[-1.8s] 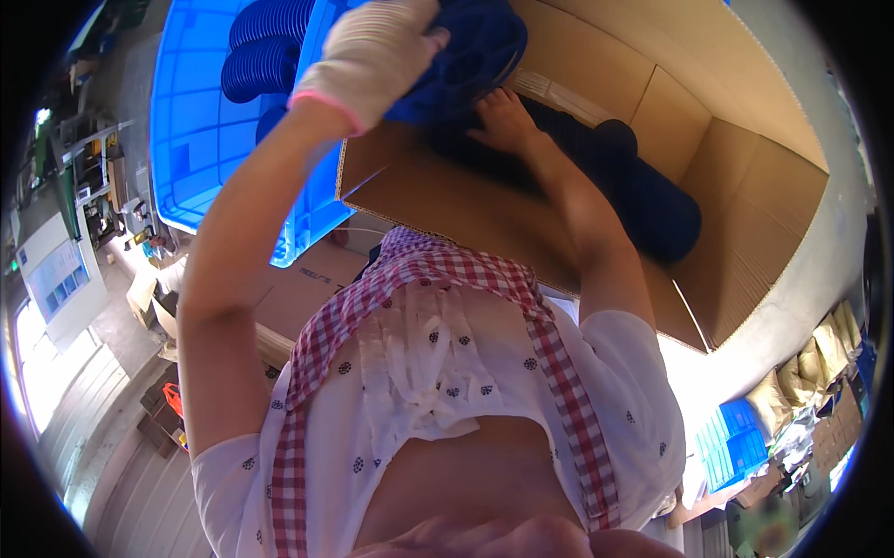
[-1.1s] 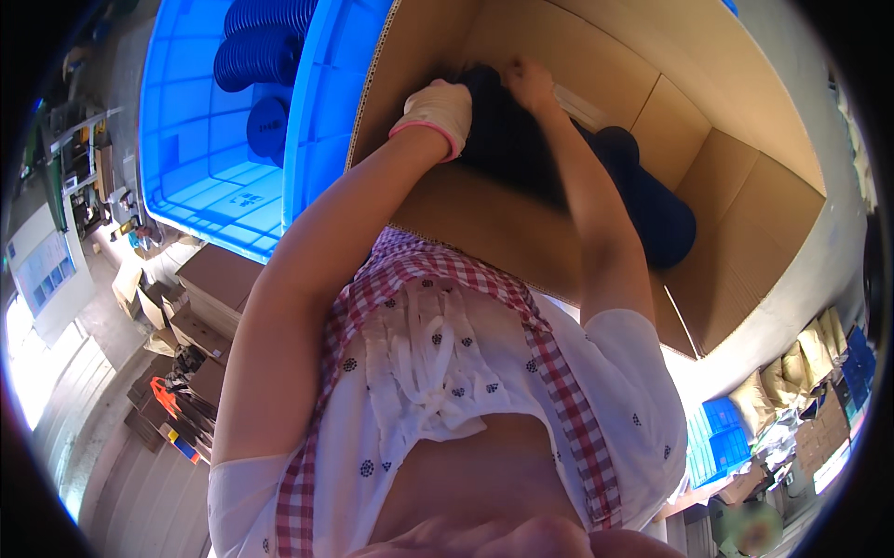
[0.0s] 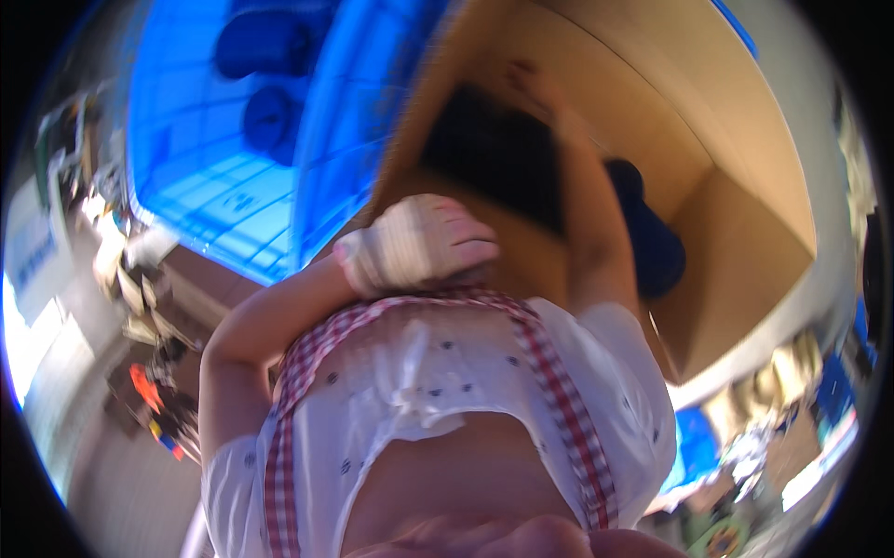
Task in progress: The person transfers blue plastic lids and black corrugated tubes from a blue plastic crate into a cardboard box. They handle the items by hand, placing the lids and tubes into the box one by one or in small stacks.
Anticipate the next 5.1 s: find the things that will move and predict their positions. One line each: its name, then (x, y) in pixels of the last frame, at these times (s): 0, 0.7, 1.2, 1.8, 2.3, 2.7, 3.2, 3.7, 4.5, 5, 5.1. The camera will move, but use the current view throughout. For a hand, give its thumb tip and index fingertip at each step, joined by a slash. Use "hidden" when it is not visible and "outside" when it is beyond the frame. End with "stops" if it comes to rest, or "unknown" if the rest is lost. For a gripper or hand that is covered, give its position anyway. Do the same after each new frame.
small bunch of blue plastic discs: hidden (270, 119) (301, 138) (318, 150) (346, 152) (333, 145) (235, 79) (335, 105) (555, 210) (477, 261) (505, 258)
left hand: (470, 272)/(485, 252) (267, 118)/(250, 104) (291, 120)/(281, 98) (321, 122)/(320, 99) (343, 139)/(351, 123) (324, 126)/(332, 113) (208, 44)/(222, 27) (279, 69)/(281, 19) (552, 102)/(550, 119) (521, 174)/(525, 197) (541, 163)/(550, 170)
right hand: (505, 67)/(505, 65) (548, 125)/(539, 106) (473, 154)/(463, 125) (458, 167)/(459, 127) (457, 167)/(461, 128) (459, 174)/(463, 130) (311, 79)/outside (483, 63)/(506, 22) (631, 238)/(672, 210) (516, 272)/(536, 243) (550, 263)/(571, 234)

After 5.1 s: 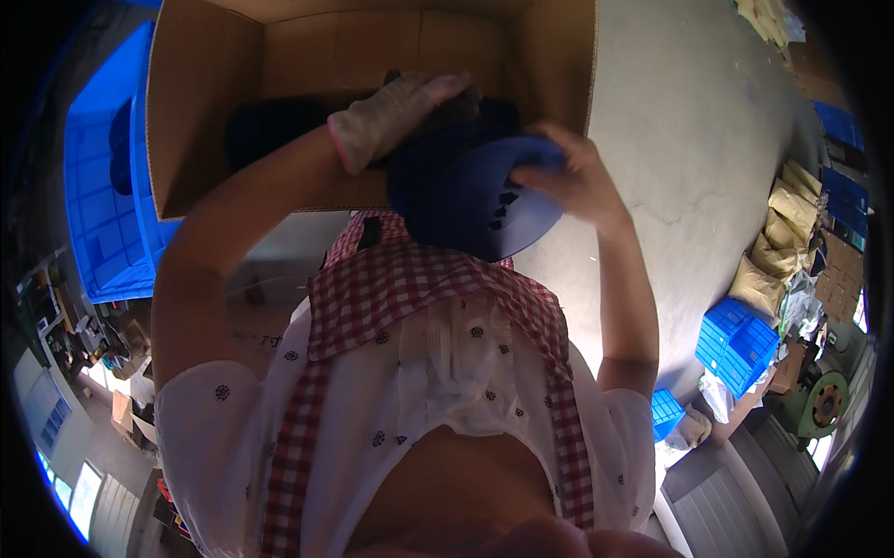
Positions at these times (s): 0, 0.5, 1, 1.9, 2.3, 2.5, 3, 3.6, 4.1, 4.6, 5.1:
small bunch of blue plastic discs: (478, 195) (565, 96) (530, 155) (545, 141) (535, 147) (528, 160) hidden hidden hidden hidden hidden
left hand: (464, 101)/(478, 109) (505, 177)/(516, 174) (495, 172)/(504, 159) (500, 178)/(513, 172) (471, 222)/(474, 218) (389, 244)/(402, 220) (377, 244)/(387, 215) (394, 224)/(403, 203) (395, 208)/(400, 186) (148, 181)/(148, 170) (278, 157)/(285, 146)
right hand: (520, 177)/(522, 142) (587, 50)/(589, 23) (517, 125)/(526, 117) (550, 104)/(548, 104) (478, 92)/(493, 91) (471, 105)/(484, 113) (403, 68)/(409, 74) (445, 87)/(454, 86) (491, 87)/(504, 84) (493, 79)/(496, 70) (643, 168)/(661, 160)

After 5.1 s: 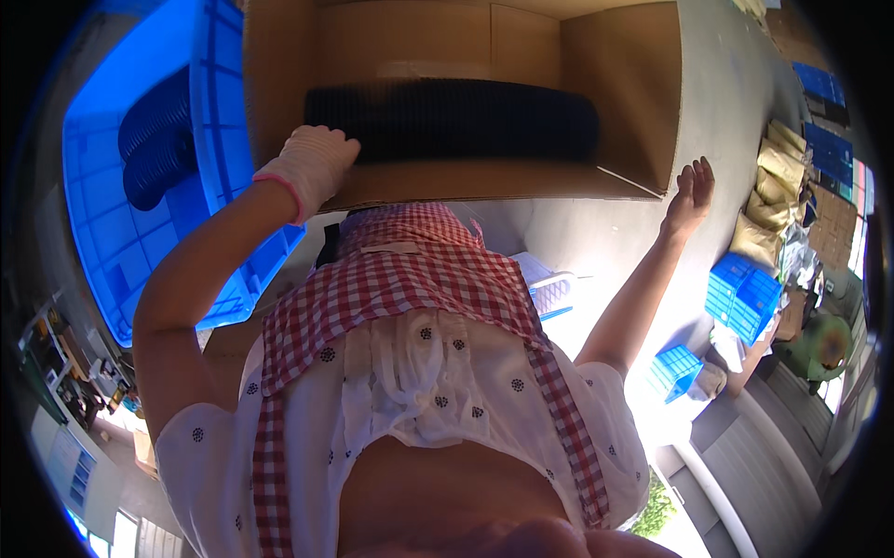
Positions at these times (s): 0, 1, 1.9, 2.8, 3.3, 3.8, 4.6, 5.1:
left hand: (338, 171)/(341, 157) (275, 137)/(267, 122) (296, 139)/(313, 114) (322, 129)/(338, 110) (348, 123)/(339, 105) (351, 127)/(346, 103) (369, 125)/(357, 104) (325, 145)/(338, 124)
right hand: (687, 166)/(699, 157) (646, 125)/(653, 116) (645, 125)/(653, 119) (643, 121)/(654, 117) (643, 121)/(653, 115) (640, 121)/(653, 116) (634, 122)/(646, 116) (600, 122)/(620, 116)

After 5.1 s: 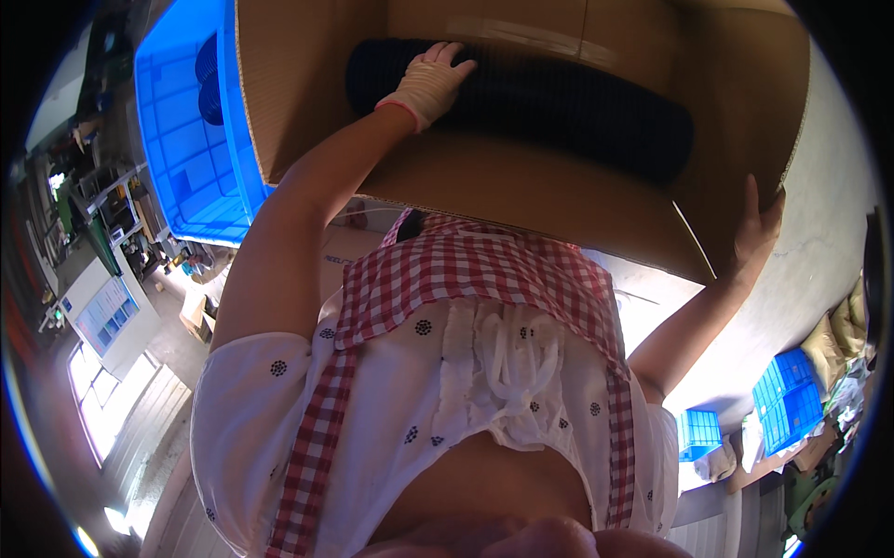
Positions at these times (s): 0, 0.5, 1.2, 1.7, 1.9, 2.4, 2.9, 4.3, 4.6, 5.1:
left hand: (453, 82)/(472, 63) (466, 88)/(460, 58) (476, 84)/(491, 57) (482, 83)/(507, 61) (478, 80)/(508, 64) (496, 83)/(506, 52) (506, 84)/(517, 55) (527, 83)/(525, 48) (526, 85)/(550, 57) (529, 82)/(557, 58)
right hand: (753, 174)/(773, 175) (744, 170)/(770, 171) (736, 169)/(765, 175) (728, 165)/(755, 167) (724, 162)/(752, 163) (714, 155)/(742, 154) (705, 151)/(737, 151) (689, 141)/(719, 139) (683, 137)/(716, 134) (677, 137)/(714, 134)

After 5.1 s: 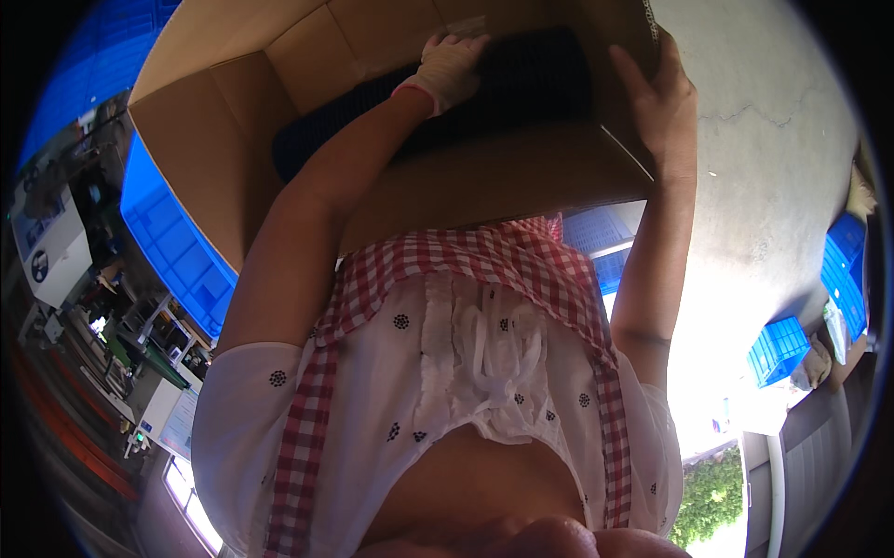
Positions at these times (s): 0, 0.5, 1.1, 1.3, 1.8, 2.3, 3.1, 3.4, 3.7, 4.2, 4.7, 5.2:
left hand: (473, 71)/(485, 36) (485, 61)/(480, 29) (503, 54)/(499, 25) (513, 57)/(497, 26) (512, 58)/(526, 30) (518, 55)/(524, 22) (533, 46)/(531, 12) (534, 54)/(544, 21) (550, 65)/(574, 47) (569, 81)/(604, 69) (561, 79)/(587, 68) (544, 78)/(571, 63)
right hand: (615, 48)/(649, 26) (614, 48)/(642, 15) (607, 43)/(634, 12) unknown

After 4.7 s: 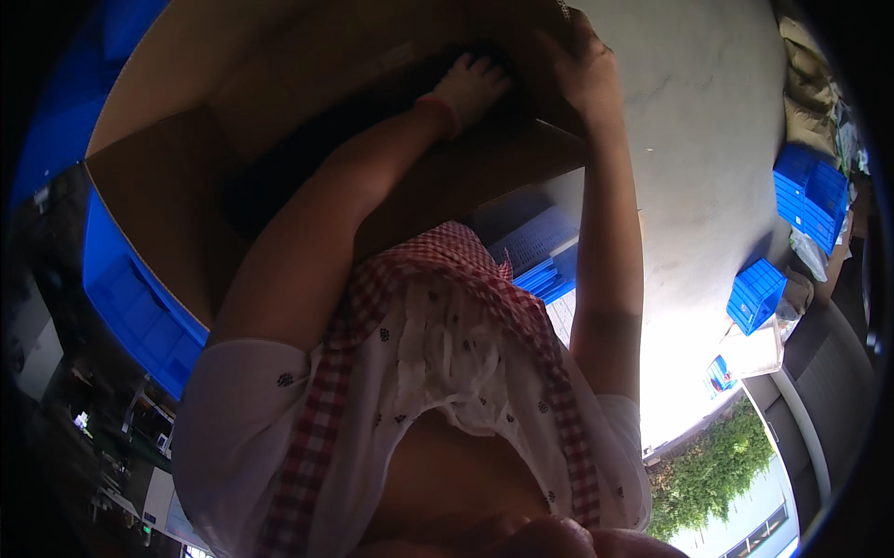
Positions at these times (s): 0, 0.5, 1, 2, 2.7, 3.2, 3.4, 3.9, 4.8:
left hand: (484, 95)/(507, 78) (467, 97)/(490, 77) (471, 96)/(487, 78) (464, 99)/(481, 79) (460, 96)/(477, 78) (462, 98)/(482, 80) (465, 99)/(484, 81) (471, 101)/(489, 82) (477, 102)/(493, 83)
right hand: (536, 29)/(563, 6) (506, 29)/(533, 6) (501, 30)/(529, 7) (501, 25)/(511, 9) (500, 23)/(510, 7) (509, 26)/(520, 7) (509, 25)/(521, 8) (521, 28)/(531, 9) (521, 29)/(532, 13)

